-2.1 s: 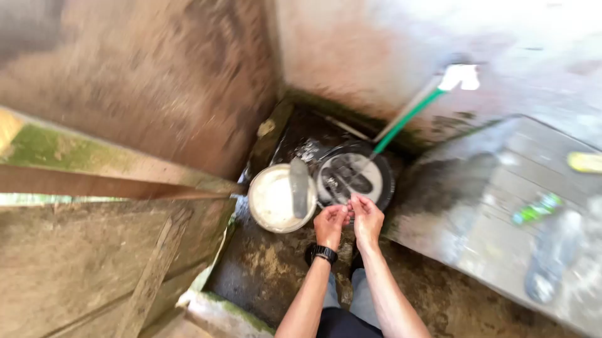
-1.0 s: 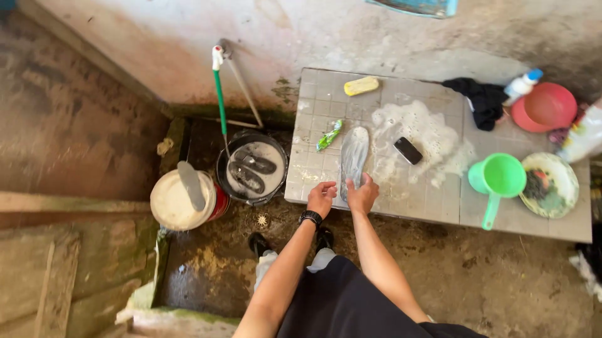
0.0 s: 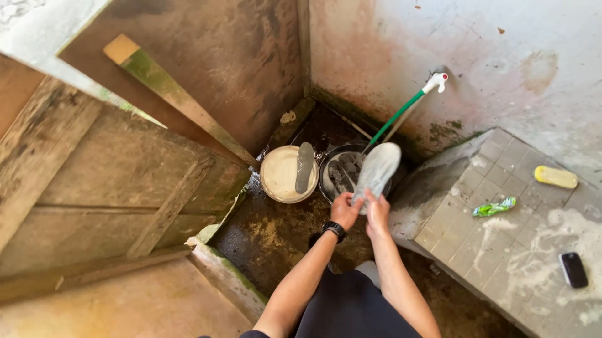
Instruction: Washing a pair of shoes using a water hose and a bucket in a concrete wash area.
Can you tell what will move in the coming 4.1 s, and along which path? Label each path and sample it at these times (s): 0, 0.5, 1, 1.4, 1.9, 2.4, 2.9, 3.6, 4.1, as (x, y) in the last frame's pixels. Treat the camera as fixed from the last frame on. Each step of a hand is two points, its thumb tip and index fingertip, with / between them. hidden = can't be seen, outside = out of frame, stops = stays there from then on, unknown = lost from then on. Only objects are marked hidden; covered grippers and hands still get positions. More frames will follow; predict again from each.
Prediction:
grey insole: (374, 177) (356, 160) (360, 139) (358, 130) (352, 126) (355, 120) (366, 113) (358, 115) (360, 109)
left hand: (362, 200)/(356, 198) (347, 182)/(346, 183) (355, 163)/(353, 159) (354, 154)/(351, 157) (349, 153)/(346, 155) (351, 148)/(346, 146) (368, 143)/(363, 128) (361, 138)/(356, 132) (365, 143)/(361, 134)
right hand: (369, 189)/(366, 186) (353, 175)/(351, 175) (359, 146)/(359, 149) (356, 138)/(359, 137) (349, 141)/(351, 139) (352, 127)/(353, 125) (374, 128)/(361, 127) (368, 123)/(349, 126) (372, 120)/(356, 121)

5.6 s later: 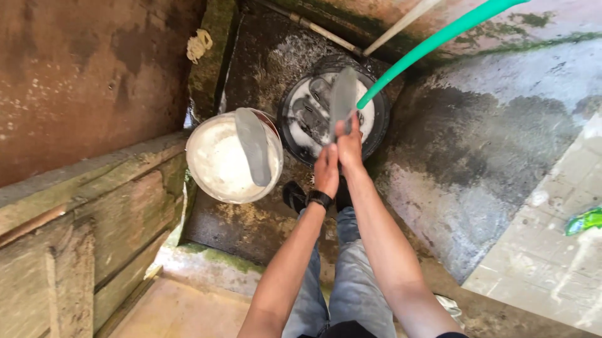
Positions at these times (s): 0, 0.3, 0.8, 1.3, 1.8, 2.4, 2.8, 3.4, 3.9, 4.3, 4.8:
grey insole: (342, 105) (339, 107) (338, 116) (340, 111) (354, 127) (340, 120) (355, 173) (464, 284) (400, 299) (387, 304) (317, 298)
left hand: (333, 148)/(335, 143) (335, 138)/(330, 140) (335, 157)/(334, 156) (339, 148)/(331, 143) (342, 111)/(339, 113) (325, 154)/(315, 142) (347, 187)/(328, 167) (442, 337)/(418, 289) (381, 241)/(361, 221) (400, 324)/(330, 243) (306, 273)/(275, 247)
right hand: (344, 121)/(353, 109) (342, 134)/(347, 121) (338, 100)/(340, 94) (344, 112)/(349, 105) (356, 145)/(353, 145) (337, 133)/(337, 127) (363, 211)/(357, 200) outside/(451, 313) outside outside/(409, 333) outside

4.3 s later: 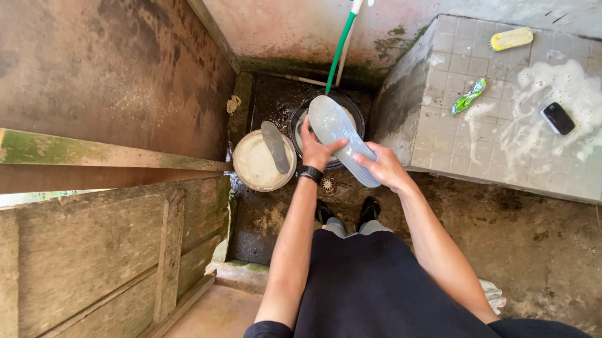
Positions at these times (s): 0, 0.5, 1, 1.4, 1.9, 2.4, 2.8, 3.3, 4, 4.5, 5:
grey insole: (342, 141) (309, 155) (309, 134) (325, 118) (318, 105) (327, 92) (325, 129) (287, 129) (277, 138) stops
grey slip-on shoe: (310, 126) (310, 126) (310, 126) (310, 126) (310, 126) (310, 126) (310, 126) (310, 126) (310, 126) (312, 127) (324, 101)
left hand: (346, 139)/(309, 116) (302, 138)/(287, 137) (306, 141)/(294, 133) (332, 130)/(327, 130) (325, 123)/(320, 124) (327, 111)/(323, 117) (322, 135)/(316, 137) (296, 150)/(287, 147) (308, 145)/(305, 140) (308, 149)/(306, 144) (321, 150)/(315, 146)
right hand: (354, 157)/(356, 151) (321, 168)/(323, 163) (319, 150)/(313, 144) (331, 122)/(332, 125) (320, 104)/(324, 107) (330, 107)/(329, 108) (335, 135)/(336, 138) (301, 147)/(301, 146) (323, 147)/(317, 146) (334, 138)/(329, 134) (341, 111)/(338, 112)

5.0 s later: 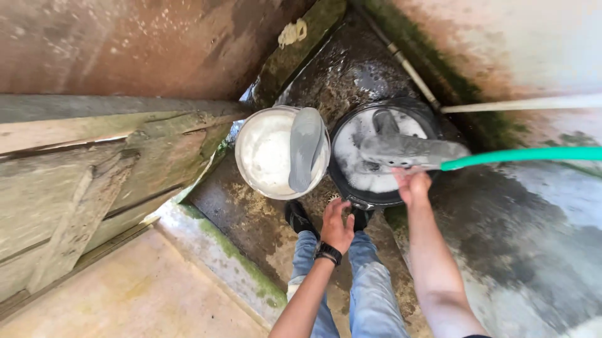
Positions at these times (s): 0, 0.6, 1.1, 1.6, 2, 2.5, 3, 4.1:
grey slip-on shoe: (412, 153) (388, 182) (404, 190) (423, 169) (454, 176) (434, 180) (402, 184) (403, 220)
left hand: (351, 217)/(347, 204) (370, 194)/(355, 178) (392, 203)/(390, 191) (394, 180)/(385, 168) (394, 157)/(393, 150) (425, 166)/(418, 170) (389, 193)/(386, 175) (385, 203)/(379, 211)
right hand: (415, 165)/(410, 162) (407, 188)/(401, 181) (420, 172)/(419, 163) (441, 176)/(436, 172) (453, 191)/(463, 181) (426, 202)/(434, 203) (402, 175)/(396, 183) (422, 235)/(436, 220)

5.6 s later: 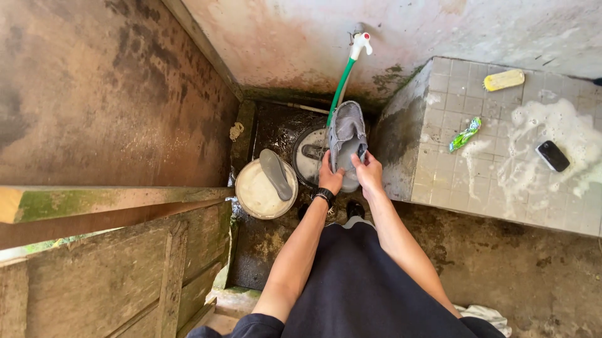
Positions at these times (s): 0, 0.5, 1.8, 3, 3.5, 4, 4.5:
grey slip-on shoe: (347, 144) (345, 153) (345, 134) (323, 140) (320, 133) (331, 137) (331, 127)
left hand: (342, 168)/(328, 149) (337, 154)/(320, 131) (338, 152)/(326, 139) (322, 146)/(317, 148) (319, 139)/(311, 141) (323, 123)/(320, 127) (330, 125)/(325, 130)
right hand: (353, 155)/(359, 149) (349, 156)/(355, 167) (345, 151)/(361, 138) (321, 128)/(323, 118) (329, 132)/(339, 123) (339, 138)/(339, 140) (341, 132)/(340, 130)

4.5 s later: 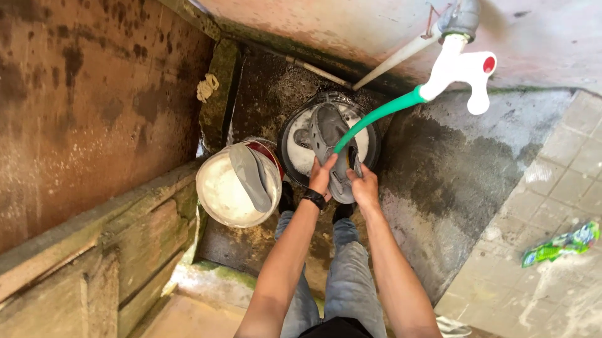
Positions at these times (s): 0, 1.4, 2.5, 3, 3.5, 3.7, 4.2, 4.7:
grey slip-on shoe: (335, 153) (328, 153) (330, 154) (321, 151) (334, 167) (330, 164) (328, 166) (338, 168)
left hand: (334, 154)/(324, 148) (311, 151)/(315, 150) (326, 158)/(320, 149) (323, 151)/(324, 146) (321, 148)/(306, 148) (312, 151)/(298, 153) (307, 155)/(319, 154) (326, 150)/(307, 143)
right hand: (348, 170)/(347, 162) (323, 144)/(326, 149) (328, 146)/(331, 156) (329, 178)/(333, 170) (374, 172)/(351, 174) (360, 170)/(351, 171) (350, 187)/(356, 174) (358, 184)/(359, 170)

